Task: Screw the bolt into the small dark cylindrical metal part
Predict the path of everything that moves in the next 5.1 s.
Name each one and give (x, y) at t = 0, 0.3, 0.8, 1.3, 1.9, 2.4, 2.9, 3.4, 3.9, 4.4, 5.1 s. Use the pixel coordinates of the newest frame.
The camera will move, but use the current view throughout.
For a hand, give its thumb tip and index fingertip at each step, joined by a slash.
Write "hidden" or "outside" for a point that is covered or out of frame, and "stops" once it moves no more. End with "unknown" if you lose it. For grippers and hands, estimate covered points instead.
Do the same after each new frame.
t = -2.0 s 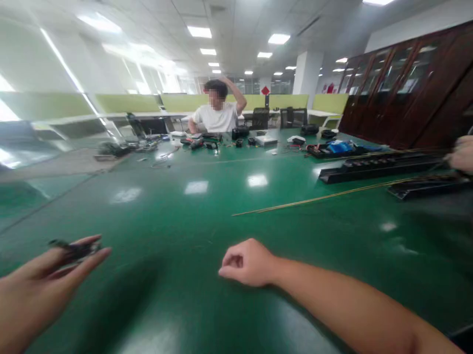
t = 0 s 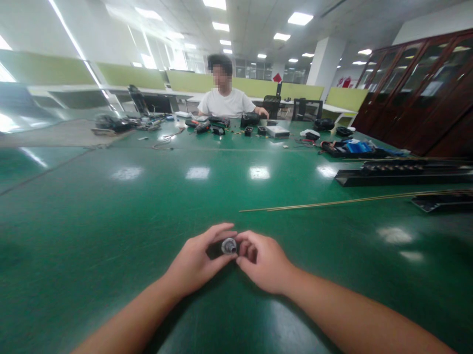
left hand: (232, 253)/(234, 231) (234, 252)/(234, 236) (233, 252)/(236, 236) (232, 252)/(232, 242) (232, 253)/(233, 242) (232, 253)/(234, 242) (232, 253)/(233, 241) (231, 253)/(233, 241) (231, 253)/(232, 240) stops
right hand: (241, 262)/(233, 246) (241, 262)/(233, 247) (241, 261)/(239, 252) (243, 257)/(237, 246) (242, 254)/(236, 247) (242, 253)/(239, 249) (241, 253)/(240, 249) (239, 249)/(239, 248) (240, 246)/(241, 249) stops

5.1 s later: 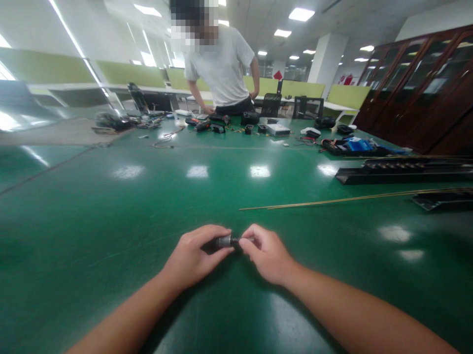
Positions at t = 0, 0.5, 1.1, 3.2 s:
left hand: (229, 247)/(230, 235) (228, 247)/(229, 235) (225, 246)/(227, 233) (116, 277)/(109, 252)
right hand: (241, 241)/(242, 245) (241, 241)/(242, 245) (243, 239)/(244, 243) (233, 248)/(235, 260)

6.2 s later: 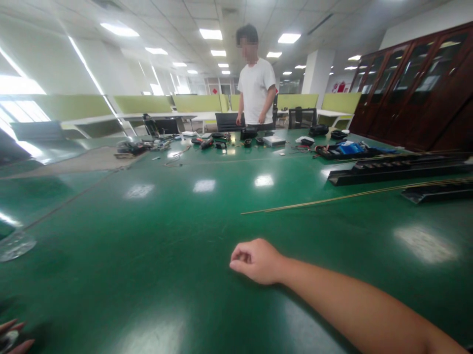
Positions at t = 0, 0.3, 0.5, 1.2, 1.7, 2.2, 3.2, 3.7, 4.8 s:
dark cylindrical metal part with bolt: hidden (145, 264) (224, 253) (233, 242) (232, 239) (229, 242) (233, 237) stops
right hand: (232, 267)/(233, 265) (233, 266)/(232, 260) (231, 265)/(231, 234) (238, 261)/(234, 237) (237, 259)/(233, 236) (237, 260)/(234, 235) (237, 256)/(237, 235) (243, 249)/(240, 230) (239, 244)/(239, 242)

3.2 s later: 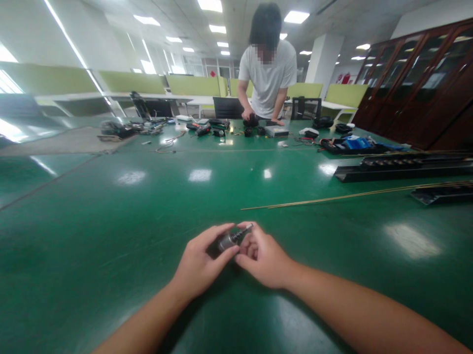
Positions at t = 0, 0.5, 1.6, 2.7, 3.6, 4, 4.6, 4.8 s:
right hand: (237, 259)/(237, 234) (244, 251)/(241, 230) (240, 245)/(240, 243) (241, 245)/(242, 242) stops

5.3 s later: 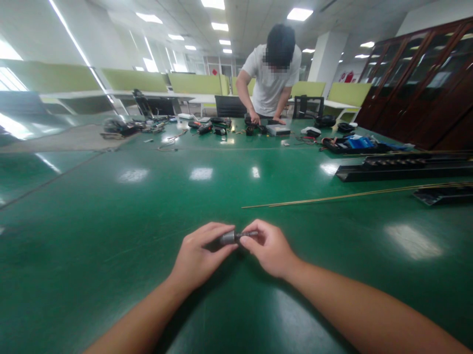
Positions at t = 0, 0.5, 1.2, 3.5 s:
left hand: (236, 244)/(236, 230) (234, 243)/(234, 229) (234, 242)/(232, 228) (211, 279)/(220, 257)
right hand: (242, 240)/(244, 239) (244, 238)/(245, 235) (246, 234)/(247, 232) (229, 267)/(234, 261)

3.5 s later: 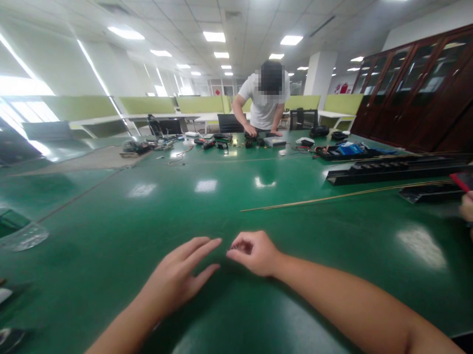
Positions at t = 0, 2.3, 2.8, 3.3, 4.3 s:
right hand: (227, 256)/(231, 253) (229, 262)/(229, 262) (230, 264)/(229, 262) (234, 254)/(231, 250) (240, 249)/(236, 228)

